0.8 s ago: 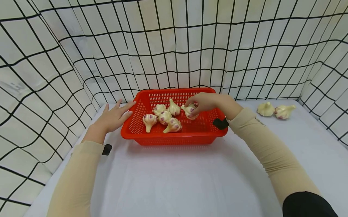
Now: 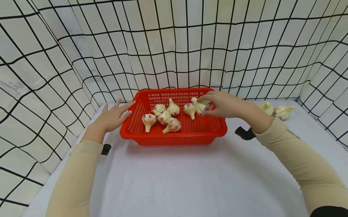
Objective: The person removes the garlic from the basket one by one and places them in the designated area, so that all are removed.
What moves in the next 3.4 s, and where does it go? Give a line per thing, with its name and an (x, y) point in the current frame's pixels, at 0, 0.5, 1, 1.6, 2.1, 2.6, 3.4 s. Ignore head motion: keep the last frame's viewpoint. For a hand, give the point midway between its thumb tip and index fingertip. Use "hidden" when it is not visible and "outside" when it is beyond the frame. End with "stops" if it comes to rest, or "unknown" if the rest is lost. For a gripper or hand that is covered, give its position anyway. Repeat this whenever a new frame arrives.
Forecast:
white garlic bulb with purple streaks: (202, 107) (211, 103) (225, 101) (246, 98) (265, 94) (280, 96) (295, 101)
right hand: (193, 109) (204, 106) (219, 104) (238, 100) (256, 96) (275, 94) (288, 101)

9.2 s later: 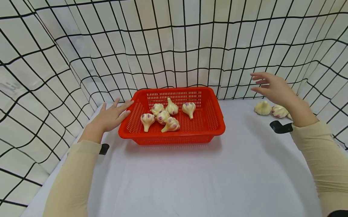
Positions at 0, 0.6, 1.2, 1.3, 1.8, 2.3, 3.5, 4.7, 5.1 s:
white garlic bulb with purple streaks: (189, 108) (189, 108) (189, 108) (189, 108) (189, 108) (189, 108) (193, 109) (192, 100) (194, 95)
right hand: (243, 82) (223, 78) (201, 74) (197, 75) (182, 94) (177, 105) (185, 108) (185, 100) (187, 97)

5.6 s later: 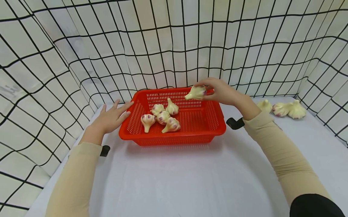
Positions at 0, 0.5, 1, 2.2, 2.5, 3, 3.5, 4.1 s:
white garlic bulb with purple streaks: (197, 93) (204, 97) (216, 100) (248, 108) (256, 110) (265, 112) (269, 115) (273, 120)
right hand: (191, 94) (200, 97) (211, 100) (244, 108) (251, 110) (258, 112) (263, 115) (267, 119)

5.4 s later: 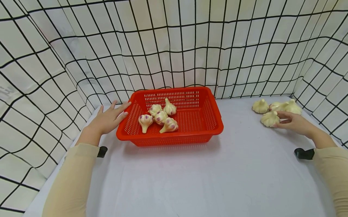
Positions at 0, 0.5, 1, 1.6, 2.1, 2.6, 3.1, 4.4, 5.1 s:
right hand: (267, 119) (270, 117) (274, 106) (258, 96) (231, 91) (212, 87) (189, 91) (164, 120) (163, 124)

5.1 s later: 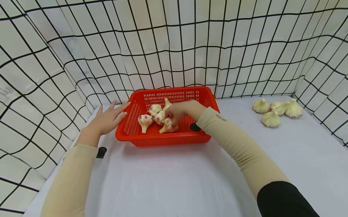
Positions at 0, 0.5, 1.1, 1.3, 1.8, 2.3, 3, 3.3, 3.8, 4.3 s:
white garlic bulb with purple streaks: (170, 125) (172, 124) (174, 119) (175, 116) (179, 110) (187, 107) (198, 106) (207, 107) (221, 106) (235, 107)
right hand: (162, 124) (165, 123) (168, 118) (169, 115) (175, 110) (182, 107) (195, 106) (203, 107) (218, 108) (231, 109)

